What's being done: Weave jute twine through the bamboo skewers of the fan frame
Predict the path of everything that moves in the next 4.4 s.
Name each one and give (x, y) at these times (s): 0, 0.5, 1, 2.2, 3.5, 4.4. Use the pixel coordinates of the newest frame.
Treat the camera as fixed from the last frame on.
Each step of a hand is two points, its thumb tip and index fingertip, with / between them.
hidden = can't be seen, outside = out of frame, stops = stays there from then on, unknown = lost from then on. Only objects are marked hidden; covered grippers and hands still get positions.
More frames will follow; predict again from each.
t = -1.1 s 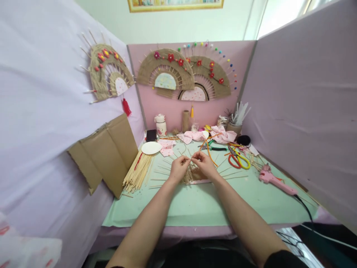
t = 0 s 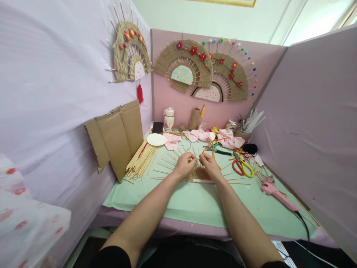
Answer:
left hand: (195, 159)/(197, 161) (196, 158)/(196, 160) (197, 157)/(197, 160) (195, 157)/(196, 158) (194, 152)/(193, 154) (199, 162)/(197, 157)

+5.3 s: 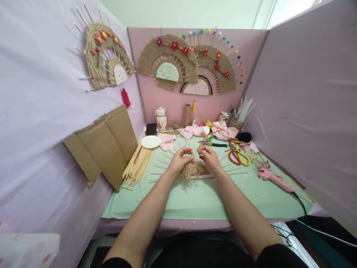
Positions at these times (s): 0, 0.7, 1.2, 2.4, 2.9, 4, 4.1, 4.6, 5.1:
bundle of jute twine: (191, 169) (192, 171) (188, 166) (197, 169) (192, 159) (199, 165) (198, 165) (189, 160) (183, 155)
left hand: (195, 158)/(192, 151) (195, 160)/(193, 154) (190, 153)/(186, 150) (196, 159)/(192, 159) (185, 150)/(181, 148) (194, 156)/(191, 153) (192, 153)/(191, 152) (189, 153)/(189, 151) (182, 150)/(185, 146)
right hand: (199, 150)/(199, 152) (198, 151)/(198, 152) (197, 152)/(198, 153) (200, 149)/(201, 150) (201, 146)/(196, 150) (200, 147)/(197, 148) (202, 146)/(197, 147) (208, 143)/(203, 140) (198, 148)/(196, 146)

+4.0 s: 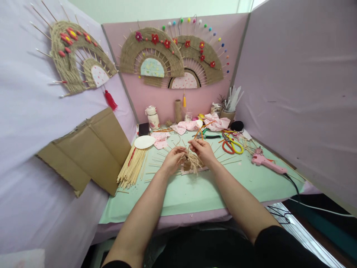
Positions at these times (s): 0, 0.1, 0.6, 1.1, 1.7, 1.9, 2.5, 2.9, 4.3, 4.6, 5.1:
bundle of jute twine: (192, 159) (191, 159) (182, 155) (176, 151) (182, 154) (185, 157) (185, 156) (185, 157) (177, 154) stops
left hand: (186, 152)/(184, 149) (184, 149)/(184, 148) (181, 149)/(182, 146) (174, 146)/(177, 142) (178, 149)/(180, 144) (184, 155)/(184, 147) (184, 154)/(183, 147) (184, 155)/(184, 147) (179, 149)/(182, 141) stops
right hand: (192, 142)/(189, 143) (193, 140)/(189, 142) (199, 137)/(194, 134) (190, 143)/(188, 141) (189, 145)/(189, 143) (193, 142)/(192, 140) (192, 142)/(190, 141) (192, 143)/(191, 140) (194, 139)/(190, 141) (189, 147)/(187, 143) (185, 152)/(184, 151)

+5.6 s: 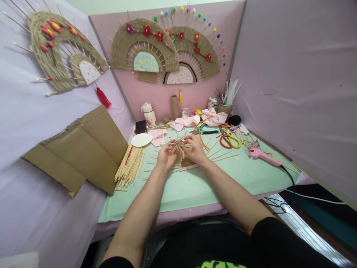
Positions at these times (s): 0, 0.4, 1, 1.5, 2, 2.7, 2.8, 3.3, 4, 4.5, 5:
bundle of jute twine: (179, 149) (176, 154) (182, 156) (179, 153) (182, 156) (183, 156) (183, 156) (186, 161) (183, 163) stops
left hand: (172, 147)/(172, 140) (170, 140)/(166, 135) (182, 148)/(180, 148) (178, 144)/(175, 145) (180, 146)/(179, 145) (181, 147)/(181, 147) (181, 147)/(181, 147) (185, 151)/(185, 153) stops
right hand: (181, 146)/(182, 146) (182, 147)/(181, 147) (186, 140)/(186, 136) (189, 136)/(189, 134) (191, 136)/(192, 133) (197, 131)/(198, 134) (196, 131)/(197, 139) (190, 136)/(197, 145) (187, 137)/(194, 148) stops

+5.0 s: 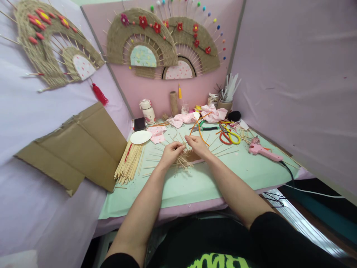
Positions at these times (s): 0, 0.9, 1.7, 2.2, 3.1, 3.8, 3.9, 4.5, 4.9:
left hand: (186, 146)/(185, 148) (181, 143)/(183, 145) (179, 145)/(180, 149) (179, 144)/(181, 147) (185, 146)/(183, 146) (178, 141)/(178, 144) (177, 141)/(178, 143) (180, 142)/(180, 144) (185, 149)/(184, 151)
right hand: (185, 136)/(193, 143) (184, 139)/(186, 142) (181, 143)/(184, 143) (186, 139)/(189, 138) (185, 136)/(185, 139) (182, 140)/(181, 139) (182, 140)/(181, 139) (184, 140)/(182, 139) (185, 141)/(183, 142)

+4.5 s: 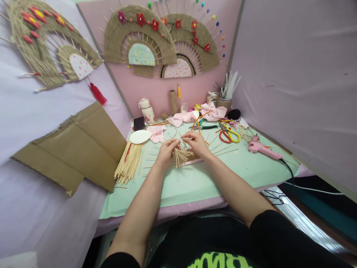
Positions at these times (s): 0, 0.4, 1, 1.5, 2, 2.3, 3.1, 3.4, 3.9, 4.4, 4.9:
left hand: (180, 141)/(180, 143) (185, 148)/(184, 150) (176, 139)/(174, 141) (184, 146)/(182, 145) (181, 143)/(180, 147) (178, 139)/(179, 145) (182, 143)/(183, 144) (184, 146)/(180, 141) (179, 141)/(177, 141) (174, 138)/(174, 139) (181, 143)/(181, 139)

